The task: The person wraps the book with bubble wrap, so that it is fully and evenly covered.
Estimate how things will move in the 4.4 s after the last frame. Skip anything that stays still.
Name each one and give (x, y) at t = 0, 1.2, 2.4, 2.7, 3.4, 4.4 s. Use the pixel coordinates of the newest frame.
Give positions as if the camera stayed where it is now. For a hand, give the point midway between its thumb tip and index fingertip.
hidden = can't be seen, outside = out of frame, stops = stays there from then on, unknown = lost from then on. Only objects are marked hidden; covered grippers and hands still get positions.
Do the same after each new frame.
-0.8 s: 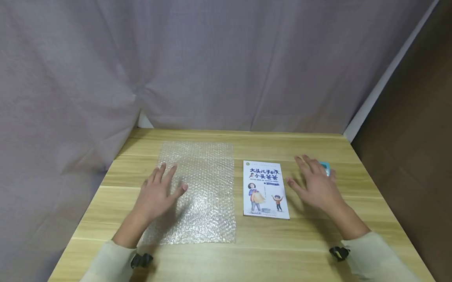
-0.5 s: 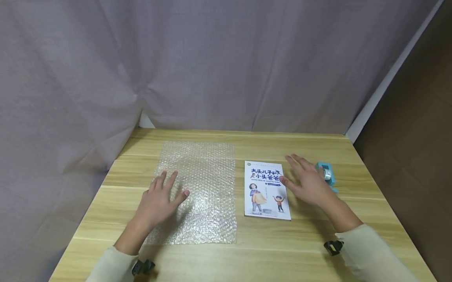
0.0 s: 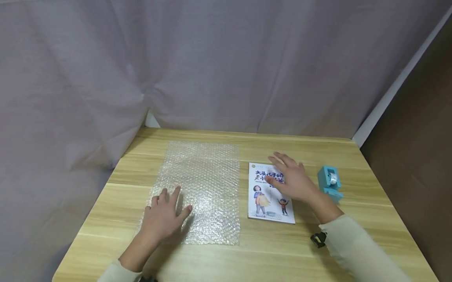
left hand: (193, 196) (190, 213) (181, 207) (182, 205) (182, 198) unknown
right hand: (274, 166) (241, 166) (239, 175) (238, 175) (239, 174) (242, 184)

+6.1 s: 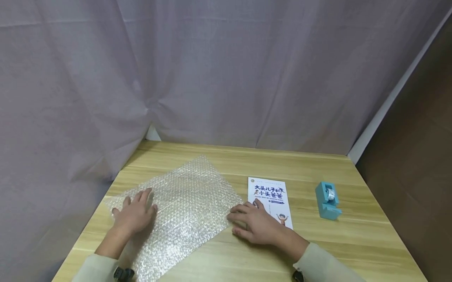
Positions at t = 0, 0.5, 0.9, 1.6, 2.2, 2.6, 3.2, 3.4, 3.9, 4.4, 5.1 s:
left hand: (161, 195) (171, 188) (183, 185) (205, 191) (226, 199) (239, 205) (252, 216) (254, 218) (256, 220) (259, 219) (262, 213)
right hand: (237, 222) (249, 211) (276, 208) (295, 220) (295, 222) stops

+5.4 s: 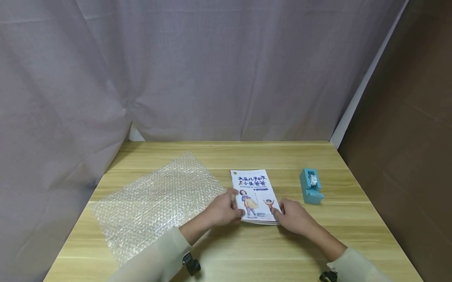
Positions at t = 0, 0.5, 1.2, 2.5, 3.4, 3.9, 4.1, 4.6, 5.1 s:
white illustrated children's book: (254, 195) (253, 194) (250, 194) (226, 193) (211, 194) (204, 194) (202, 195) (196, 196) (190, 198)
left hand: (248, 202) (245, 199) (239, 199) (215, 193) (200, 194) (193, 197) (190, 197) (185, 199) (179, 200)
right hand: (282, 211) (281, 206) (277, 201) (253, 201) (238, 202) (232, 202) (229, 202) (223, 203) (217, 205)

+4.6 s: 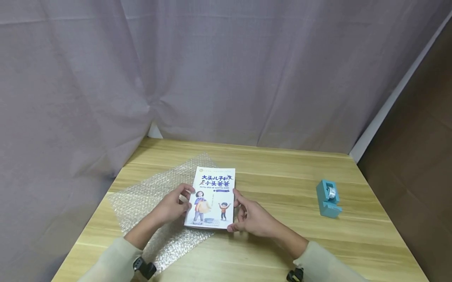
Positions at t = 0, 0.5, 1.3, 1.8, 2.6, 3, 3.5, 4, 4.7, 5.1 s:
white illustrated children's book: (211, 197) (205, 198) (195, 199) (190, 198) (187, 200) stops
left hand: (200, 198) (194, 199) (183, 200) (179, 200) (177, 200) (177, 201) (177, 201) (177, 196) (188, 168) (188, 166)
right hand: (238, 206) (232, 207) (215, 216) (209, 218) (207, 219) (211, 214) (214, 214) (213, 217) stops

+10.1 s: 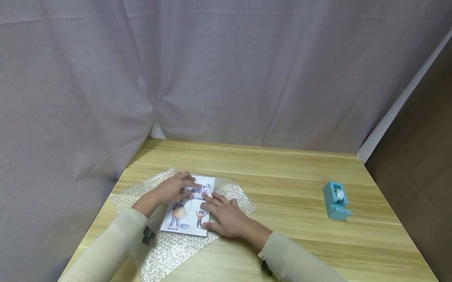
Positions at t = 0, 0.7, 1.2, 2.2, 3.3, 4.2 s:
left hand: (206, 191) (198, 195) (186, 207) (153, 244) (152, 249) (169, 237)

